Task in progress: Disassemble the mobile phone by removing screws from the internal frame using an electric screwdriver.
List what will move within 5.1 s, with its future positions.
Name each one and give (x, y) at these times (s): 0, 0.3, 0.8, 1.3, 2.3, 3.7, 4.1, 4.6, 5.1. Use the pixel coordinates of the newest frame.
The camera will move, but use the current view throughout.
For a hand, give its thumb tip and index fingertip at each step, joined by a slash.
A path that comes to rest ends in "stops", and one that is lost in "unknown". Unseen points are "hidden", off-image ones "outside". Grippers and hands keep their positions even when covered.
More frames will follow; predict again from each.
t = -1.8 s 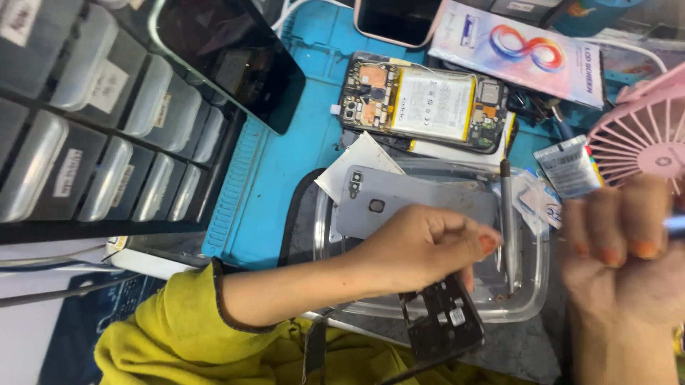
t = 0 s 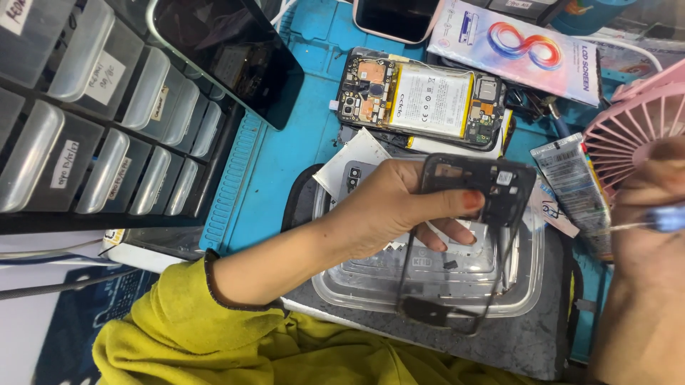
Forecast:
black phone inner frame: (462, 244) (449, 238) (441, 229) (444, 230) (444, 230) (448, 236) (448, 237) (447, 240) (446, 244)
blue electric screwdriver: hidden (640, 146) (629, 178) (629, 177) (617, 181) (610, 189) (605, 189) (592, 194) (585, 197)
left hand: (476, 200)/(482, 198) (471, 188)/(468, 197) (459, 172)/(454, 179) (462, 177)/(460, 180) (461, 179)/(463, 181) (462, 183)/(460, 191) (463, 183)/(462, 192) (466, 187)/(465, 190) (469, 191)/(471, 192)

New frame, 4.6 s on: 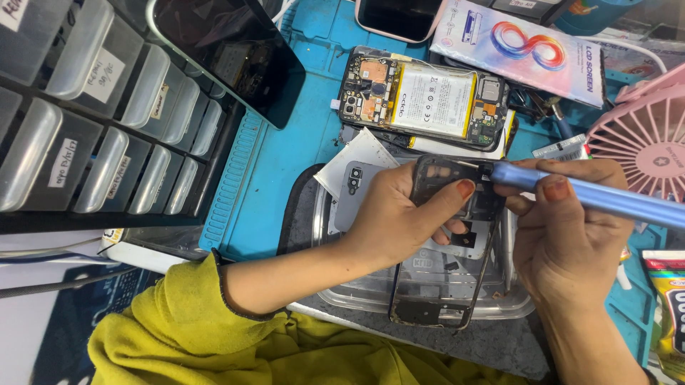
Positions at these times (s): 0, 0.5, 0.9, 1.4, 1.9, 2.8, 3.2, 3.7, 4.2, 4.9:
black phone inner frame: (447, 242) (446, 245) (445, 245) (446, 246) (447, 246) (462, 243) (461, 176) (465, 189) (467, 191) (466, 197)
blue electric screwdriver: (594, 197) (587, 200) (583, 202) (588, 201) (588, 202) (608, 189) (635, 174) (630, 184) (629, 189) (603, 204)
left hand: (467, 188)/(466, 191) (470, 193)/(472, 193) (471, 194)/(472, 192) (473, 194)/(475, 196) (474, 194)/(478, 194) (481, 204)/(483, 176) (436, 155)/(458, 135) (436, 167)/(456, 134) (438, 169)/(457, 135) (441, 172)/(459, 139)
right hand: (551, 178)/(556, 174) (537, 185)/(543, 174) (535, 191)/(540, 183) (544, 189)/(548, 180) (539, 188)/(545, 183) (566, 177)/(572, 176) (634, 157)/(613, 154) (607, 158)/(623, 156) (596, 167)/(620, 167) (564, 180)/(586, 172)

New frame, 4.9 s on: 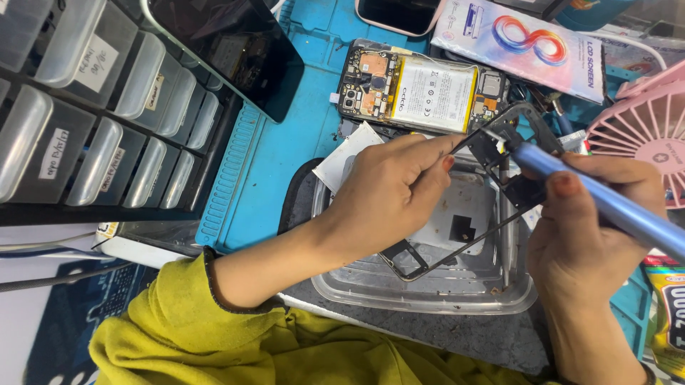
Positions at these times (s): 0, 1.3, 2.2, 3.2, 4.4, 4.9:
black phone inner frame: (469, 192) (471, 195) (473, 198) (489, 197) (410, 105) (417, 116)
blue electric screwdriver: (605, 200) (618, 215) (619, 217) (651, 162) (667, 178) (648, 205)
left hand: (444, 167)/(462, 134) (446, 168)/(464, 136) (449, 172)/(464, 142) (445, 145)/(485, 143) (463, 168)/(454, 136) (461, 180)/(460, 145)
right hand: (567, 176)/(588, 168) (587, 185)/(614, 178) (586, 190)/(607, 186) (665, 173)/(659, 164) (630, 138)/(600, 145) (607, 156)/(598, 154)

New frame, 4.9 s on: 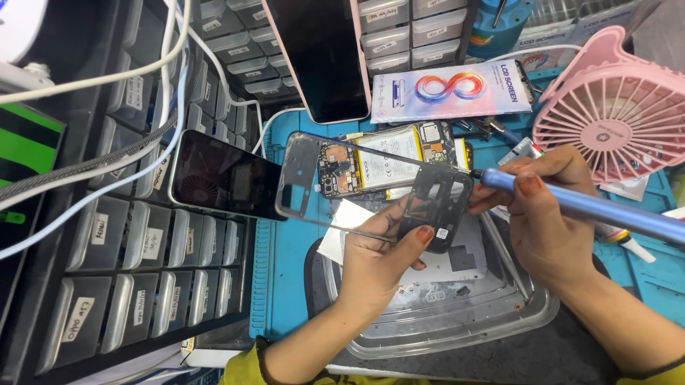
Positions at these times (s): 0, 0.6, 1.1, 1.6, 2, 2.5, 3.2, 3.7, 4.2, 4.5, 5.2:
black phone inner frame: (372, 191) (410, 185) (415, 190) (421, 193) (421, 192) (423, 195) (418, 192) (426, 196) (427, 196) (426, 199) (464, 242)
blue electric screwdriver: (589, 206) (598, 179) (592, 175) (584, 165) (580, 166) (584, 163) (592, 169) (598, 175) (605, 181) (606, 180) (588, 231)
left hand: (426, 232)/(422, 198) (427, 238)/(433, 238) (431, 246)/(427, 259) (436, 250)/(441, 250) (436, 248)/(440, 246) (439, 252)/(444, 249) (433, 248)/(438, 245) (438, 253)/(445, 250) (437, 254)/(442, 251) (438, 255)/(444, 253) (456, 278)/(460, 269)
right hand: (528, 178)/(529, 173) (558, 170)/(531, 197) (542, 170)/(523, 204) (523, 183)/(507, 214) (515, 183)/(502, 219) (521, 181)/(506, 216) (543, 161)/(535, 195) (565, 155)/(543, 180) (576, 159)/(555, 159) (580, 160)/(561, 154) (496, 181)/(534, 162)

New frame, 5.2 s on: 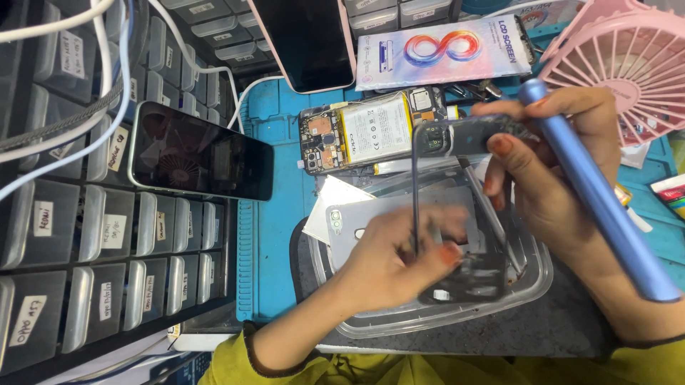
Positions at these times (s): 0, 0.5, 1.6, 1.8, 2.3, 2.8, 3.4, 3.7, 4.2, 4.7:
black phone inner frame: (460, 211) (452, 224) (426, 207) (431, 209) (436, 215) (439, 216) stops
blue electric screwdriver: (595, 192) (525, 228) (475, 250) (480, 255) (497, 259) (504, 260) (501, 267) (498, 267) (506, 256) (508, 258)
left hand: (452, 248)/(456, 239) (406, 187)/(424, 161) (358, 163)/(403, 155) (361, 167)/(404, 156) (371, 178)/(413, 181) (374, 180)/(420, 180) (375, 177)/(423, 183) (376, 176)/(424, 188) (372, 182)/(419, 187) (372, 181)/(424, 181)
right hand: (496, 143)/(539, 119) (465, 193)/(468, 148) (418, 212)/(443, 202) (422, 217)/(446, 204) (439, 214)/(463, 204) (445, 216)/(470, 205) (437, 227)/(458, 213) (433, 228)/(450, 214) (450, 210)/(473, 198) (450, 212)/(473, 199)

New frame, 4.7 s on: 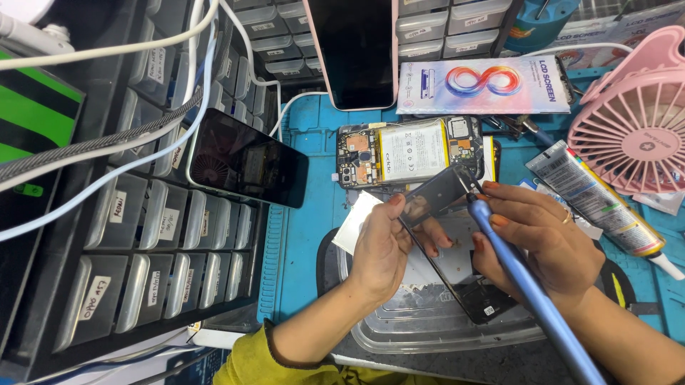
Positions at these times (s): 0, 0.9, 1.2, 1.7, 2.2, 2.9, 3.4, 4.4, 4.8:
black phone inner frame: (460, 244) (462, 244) (462, 244) (464, 243) (463, 242) (466, 244) (465, 267) (462, 248) (466, 255)
blue electric screwdriver: (529, 290) (531, 289) (531, 288) (534, 285) (518, 297) (521, 295) (560, 264) (584, 259) (639, 226)
left hand: (396, 199)/(446, 205) (396, 199)/(444, 203) (398, 198)/(445, 202) (400, 197)/(444, 208) (392, 188)/(447, 206) (399, 186)/(451, 208) (406, 180)/(454, 200) (450, 214)/(472, 194) (447, 213)/(470, 210)
right hand: (473, 238)/(498, 228) (471, 231)/(497, 228) (473, 231)/(499, 228) (481, 230)/(507, 225) (457, 254)/(476, 242) (460, 251)/(480, 238) (501, 232)/(503, 207) (517, 226)/(502, 189) (557, 196)/(562, 187)

